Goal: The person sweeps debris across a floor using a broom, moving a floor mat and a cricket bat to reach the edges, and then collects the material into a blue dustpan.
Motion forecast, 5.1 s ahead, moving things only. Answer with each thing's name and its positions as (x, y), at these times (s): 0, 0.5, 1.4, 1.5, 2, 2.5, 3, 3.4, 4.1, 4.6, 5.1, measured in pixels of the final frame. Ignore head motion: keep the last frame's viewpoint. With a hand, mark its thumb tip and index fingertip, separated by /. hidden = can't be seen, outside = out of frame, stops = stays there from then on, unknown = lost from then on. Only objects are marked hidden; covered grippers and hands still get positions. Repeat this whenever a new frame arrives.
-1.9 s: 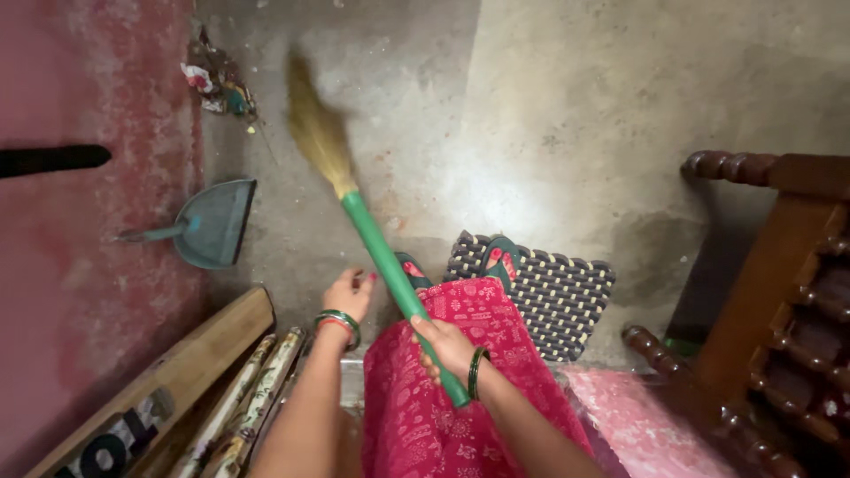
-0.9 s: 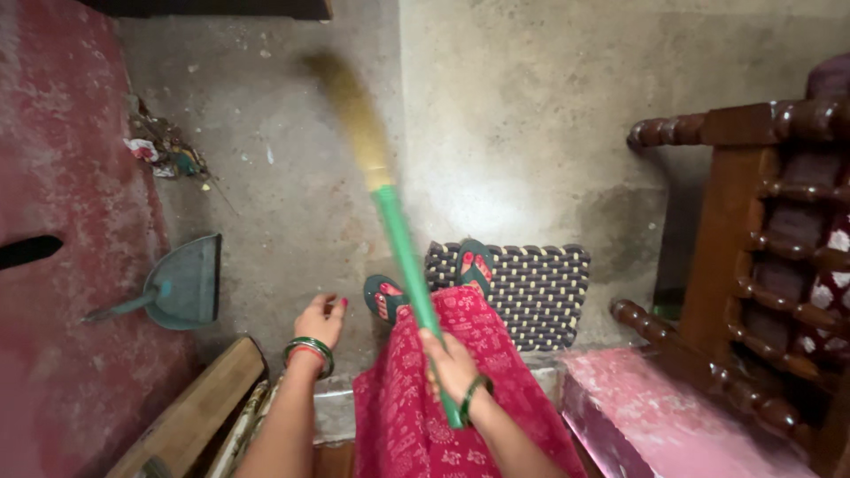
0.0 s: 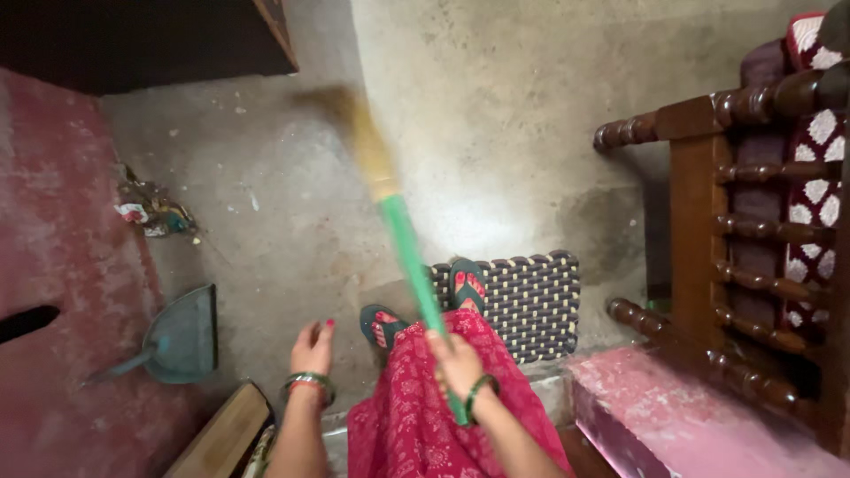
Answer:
grass broom with green handle: (392, 204) (406, 180) (561, 69) (503, 73) (570, 57) outside outside outside outside outside outside
left hand: (329, 320)/(317, 318) (365, 284)/(314, 278) (486, 169)/(432, 164) (473, 178)/(419, 176) (472, 162)/(420, 157) (444, 94)/(395, 92) (449, 54)/(405, 39) (514, 32)/(466, 21) unknown
right hand: (433, 333)/(435, 352) (436, 274)/(442, 300) (559, 159)/(552, 183) (533, 170)/(538, 189) (573, 173)/(567, 201) (545, 54)/(544, 93) (547, 37)/(525, 64) (666, 4)/outside outside outside outside

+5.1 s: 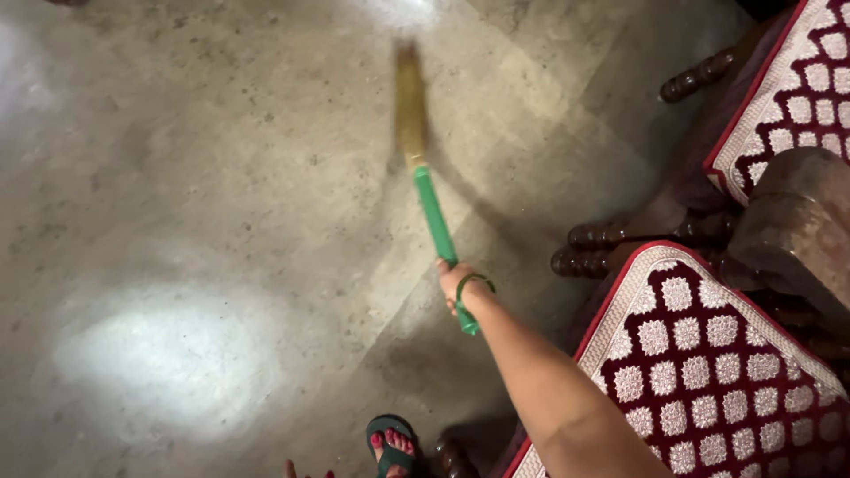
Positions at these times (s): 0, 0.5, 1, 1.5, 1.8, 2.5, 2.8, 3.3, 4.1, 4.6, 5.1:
grass broom with green handle: (421, 174) (291, 361) (325, 255) (276, 279) (235, 445) (274, 249) (210, 276) (148, 378) (56, 412) outside (53, 442)
left hand: (317, 442)/(267, 445) outside outside outside outside (227, 467)/(167, 466) outside outside (117, 409)/(61, 435) (80, 428)/(31, 469) (90, 450)/outside
right hand: (437, 260)/(444, 288) (370, 450)/(395, 436) (380, 373)/(396, 398) (355, 372)/(376, 359) outside/(375, 458) (313, 348)/(332, 368) (281, 378)/(313, 364) (280, 442)/(314, 430) (190, 386)/(213, 353) (84, 252)/(125, 254) (162, 373)/(182, 341)

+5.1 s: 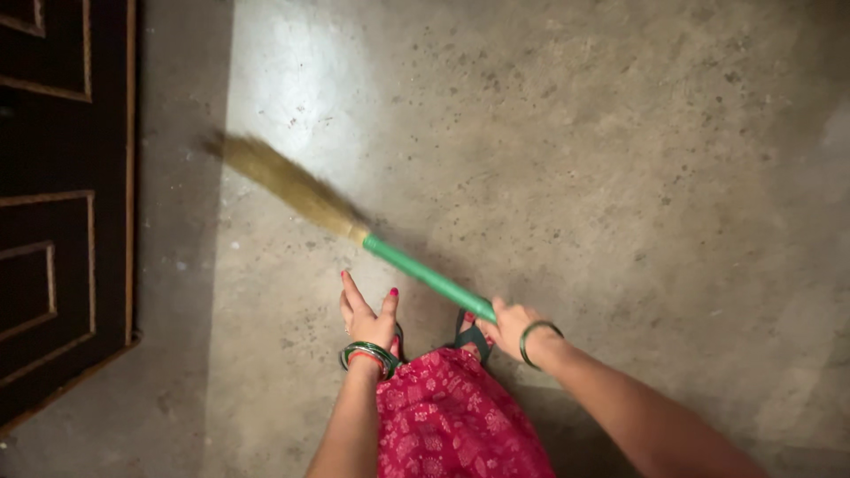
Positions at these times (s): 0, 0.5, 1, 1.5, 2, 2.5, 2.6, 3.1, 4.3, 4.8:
grass broom with green handle: (372, 243) (559, 84) (337, 87) outside outside (246, 76) (269, 118) (435, 155) (503, 311) (357, 405)
left hand: (395, 294)/(340, 272) (414, 265)/(360, 244) (364, 197)/(308, 172) (385, 158)/(328, 140) (358, 134)/(307, 131) (351, 172)/(296, 174) (359, 182)/(302, 185) (450, 301)/(389, 312) (437, 445)/(384, 443) (430, 468)/(375, 473)
right hand: (481, 319)/(501, 307) (539, 205)/(540, 230) (436, 185)/(461, 183) (509, 174)/(526, 174) (420, 13)/(442, 1) (392, 133)/(389, 125) (415, 159)/(410, 150) (557, 265)/(585, 261) (574, 431)/(591, 438) outside/(489, 467)

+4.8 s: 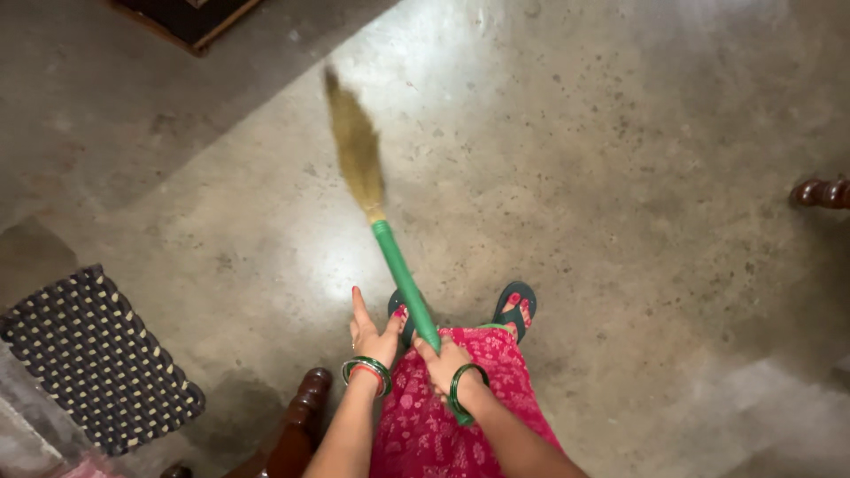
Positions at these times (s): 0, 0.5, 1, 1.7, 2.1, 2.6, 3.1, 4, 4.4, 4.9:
grass broom with green handle: (381, 228) (419, 272) (256, 221) (294, 220) (495, 216) (379, 209) (377, 279) (335, 265) (358, 176) (525, 166)
left hand: (400, 314)/(348, 288) (386, 312)/(335, 288) (316, 310)/(282, 308) (300, 323)/(283, 320) (335, 309)/(312, 304) (336, 305)/(311, 299) (340, 310)/(314, 303) (320, 304)/(293, 295) (316, 292)/(323, 293) (380, 245)/(389, 248)
right hand: (421, 341)/(436, 353) (433, 395)/(442, 401) (343, 310)/(367, 325) (396, 353)/(406, 362) (489, 318)/(485, 340) (421, 350)/(422, 368) (391, 392)/(397, 408) (362, 374)/(371, 401) (410, 323)/(412, 341) (497, 261)/(485, 290)

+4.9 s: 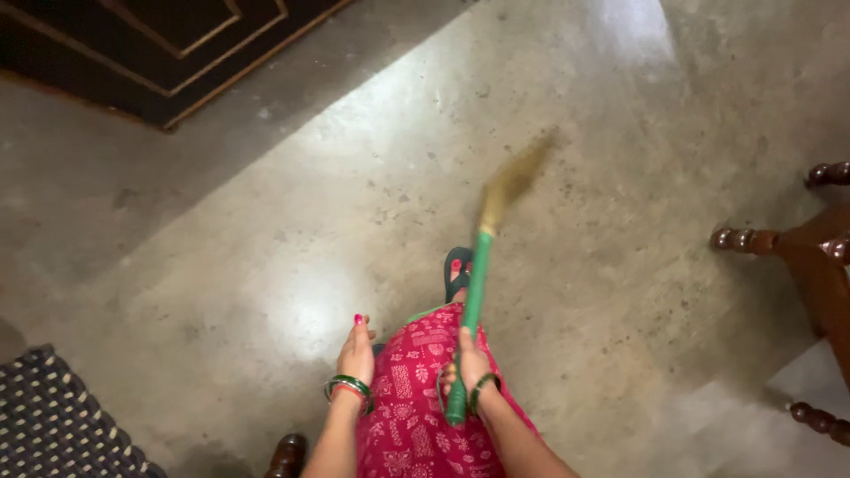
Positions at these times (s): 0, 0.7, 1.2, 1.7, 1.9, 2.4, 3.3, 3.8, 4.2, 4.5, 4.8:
grass broom with green handle: (485, 239) (548, 144) (463, 41) (310, 195) (284, 246) (170, 304) (193, 196) (236, 247) (224, 241) (33, 148) (145, 174)
left hand: (356, 320)/(364, 318) (426, 221)/(427, 227) (382, 231)/(388, 240) (329, 287)/(353, 295) (290, 323)/(318, 324) (239, 395)/(268, 390) (251, 292)/(289, 290) (181, 253)/(184, 280) (202, 277)/(213, 306) (155, 237)/(179, 263) (33, 202)/(57, 233)
right hand: (465, 327)/(456, 354) (532, 259)/(521, 285) (497, 132)/(510, 165) (389, 269)/(416, 280) (383, 327)/(406, 342) (249, 359)/(269, 388) (279, 141)/(301, 115) (313, 147)/(311, 125) (293, 159)/(299, 136) (148, 135)/(197, 123) (263, 153)/(292, 135)

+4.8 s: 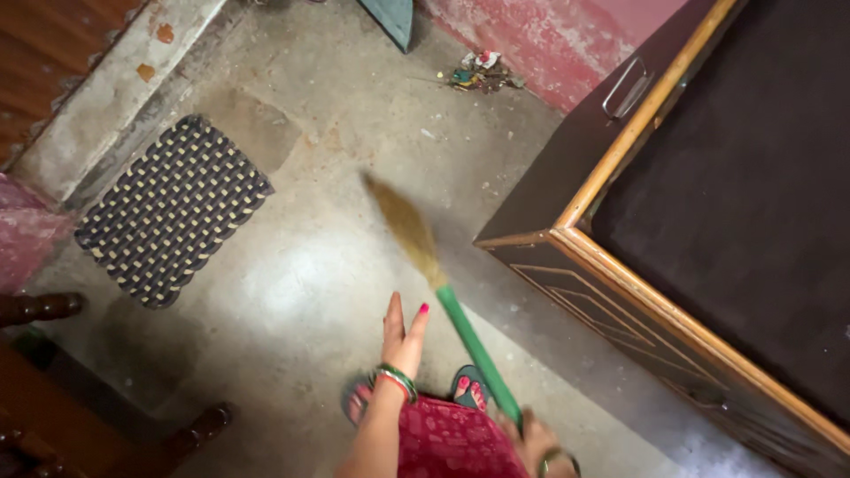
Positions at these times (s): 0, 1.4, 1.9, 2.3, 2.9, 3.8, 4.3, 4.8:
grass broom with green handle: (445, 293) (346, 210) (328, 136) (279, 130) (238, 143) (265, 61) (236, 97) (355, 102)
left hand: (423, 311)/(394, 295) (262, 249)/(251, 247) (271, 204)/(255, 209) (273, 162)/(248, 168) (210, 161)/(194, 164) (177, 106)/(165, 113) (199, 91)/(186, 95) (240, 50)/(228, 45)
right hand: (498, 411)/(517, 416) (376, 321)/(399, 340) (354, 234)/(376, 256) (323, 197)/(352, 210) (279, 208)/(315, 218) (269, 138)/(279, 170) (267, 170)/(289, 195) (321, 177)/(321, 210)

